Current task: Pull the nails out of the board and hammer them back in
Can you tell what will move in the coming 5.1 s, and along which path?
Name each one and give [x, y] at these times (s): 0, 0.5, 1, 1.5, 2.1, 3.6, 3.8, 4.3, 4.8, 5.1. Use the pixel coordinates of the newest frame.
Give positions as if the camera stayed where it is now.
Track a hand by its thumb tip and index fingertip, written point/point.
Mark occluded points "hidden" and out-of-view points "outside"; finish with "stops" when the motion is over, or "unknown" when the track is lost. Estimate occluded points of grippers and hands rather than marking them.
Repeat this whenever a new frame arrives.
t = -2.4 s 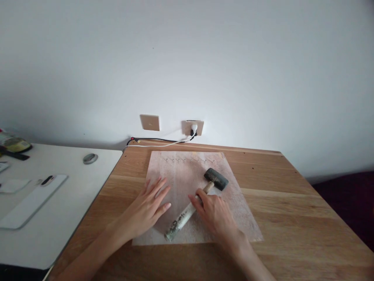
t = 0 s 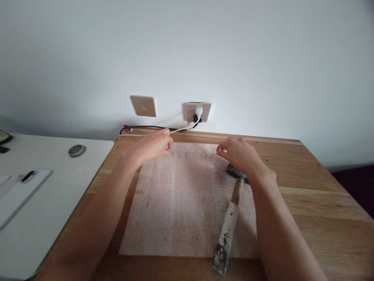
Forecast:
bunch of small steel nails: [193, 155] [193, 155] [193, 155] [193, 155] [188, 153] [181, 151] [180, 151] [180, 151] [178, 150] [176, 150]
left hand: [167, 149]/[169, 150] [171, 153]/[176, 156] [171, 152]/[175, 156] [175, 149]/[177, 152] [178, 152]/[181, 156] [179, 151]/[181, 155] [179, 151]/[182, 155] [180, 152]/[183, 156] [181, 150]/[181, 152] [180, 148]/[178, 150]

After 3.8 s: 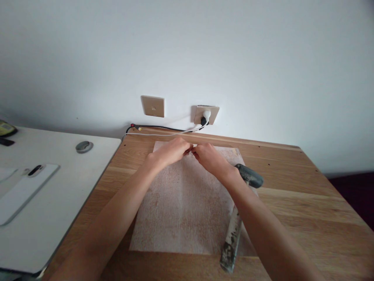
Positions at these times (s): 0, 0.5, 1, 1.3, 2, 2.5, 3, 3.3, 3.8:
bunch of small steel nails: [192, 151] [192, 152] [190, 150] [188, 150] [200, 148] [203, 154] [200, 155] hidden hidden
left hand: [185, 151]/[188, 156] [186, 152]/[189, 156] [187, 150]/[188, 152] [187, 148]/[185, 150] [198, 149]/[197, 148] [206, 150]/[207, 149] [205, 142]/[206, 148] [204, 165]/[199, 169] [194, 174]/[199, 179]
right hand: [196, 153]/[191, 156] [197, 152]/[192, 156] [195, 154]/[189, 157] [193, 153]/[193, 158] [207, 147]/[202, 145] [212, 150]/[203, 149] [210, 147]/[202, 147] [220, 139]/[212, 140] [219, 141]/[212, 139]

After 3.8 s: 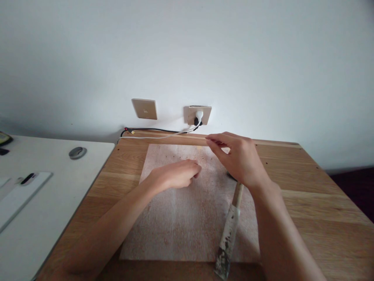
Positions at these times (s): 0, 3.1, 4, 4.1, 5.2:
right hand: [209, 142]/[202, 140] [199, 159]/[194, 149] [197, 161]/[194, 150] [197, 162]/[193, 151] [197, 180]/[190, 170]

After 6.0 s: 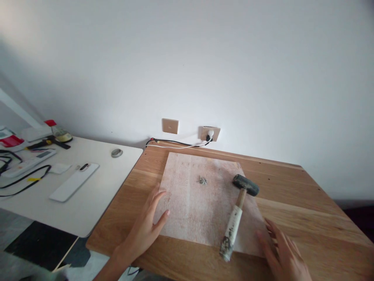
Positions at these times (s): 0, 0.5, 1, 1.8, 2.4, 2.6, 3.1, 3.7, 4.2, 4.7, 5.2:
pale plywood board: [206, 200] [183, 192] [156, 186] [211, 204] [208, 197] stops
dark-headed hammer with white handle: [237, 210] [237, 210] [237, 210] [237, 210] [249, 218] [249, 218] [256, 218] [254, 210] [267, 197] [263, 195] [282, 195]
left hand: [165, 209]/[166, 193] [139, 192]/[140, 189] [115, 181]/[116, 180] [169, 206]/[171, 200] [196, 196]/[204, 197] [202, 200]/[207, 200] [229, 171]/[233, 172] [233, 168]/[237, 167] [231, 168]/[236, 168] [232, 169]/[236, 170] [233, 170]/[237, 171]
right hand: [263, 234]/[264, 224] [229, 227]/[232, 215] [195, 219]/[194, 207] [278, 238]/[276, 231] [249, 222]/[246, 213] [245, 219]/[242, 211] [251, 220]/[249, 216] [250, 207]/[257, 196] [256, 184]/[256, 186] [254, 183]/[253, 184] [279, 183]/[261, 175]

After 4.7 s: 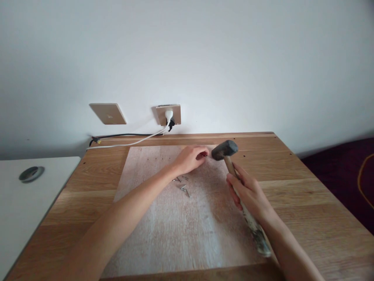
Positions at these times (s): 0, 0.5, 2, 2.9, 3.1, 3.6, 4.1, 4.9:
dark-headed hammer with white handle: [238, 187] [259, 188] [247, 182] [236, 189] [237, 188] [240, 183] [234, 184] [237, 185]
left hand: [202, 157]/[207, 158] [203, 158]/[207, 159] [206, 159]/[207, 153] [205, 159]/[209, 149] [205, 159]/[209, 149] [202, 159]/[204, 149] [183, 168]/[188, 171] [194, 158]/[197, 157]
right hand: [226, 174]/[226, 173] [254, 170]/[233, 163] [234, 177]/[236, 159] [227, 188]/[226, 172] [227, 188]/[226, 172] [229, 181]/[228, 168] [225, 183]/[224, 169] [226, 182]/[228, 183]

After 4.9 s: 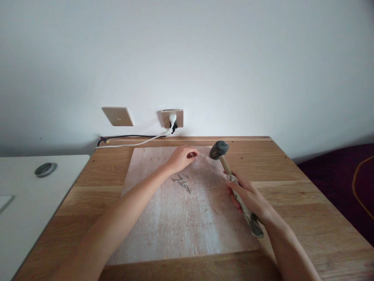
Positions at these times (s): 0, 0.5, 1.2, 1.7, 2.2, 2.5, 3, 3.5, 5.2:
dark-headed hammer with white handle: [234, 183] [221, 184] [218, 184] [216, 187] [215, 187] [222, 196] [223, 205] [221, 204] [221, 210]
left hand: [196, 158]/[198, 158] [194, 159]/[199, 152] [196, 159]/[200, 147] [194, 159]/[200, 150] [194, 159]/[199, 150] [189, 166]/[197, 157] [187, 160]/[193, 161] [185, 159]/[189, 160] [180, 185]/[181, 192]
right hand: [224, 180]/[226, 181] [212, 182]/[215, 182] [207, 182]/[213, 184] [205, 186]/[208, 176] [205, 185]/[207, 180] [211, 193]/[215, 192] [213, 202]/[214, 197] [212, 202]/[214, 201] [213, 210]/[215, 197]

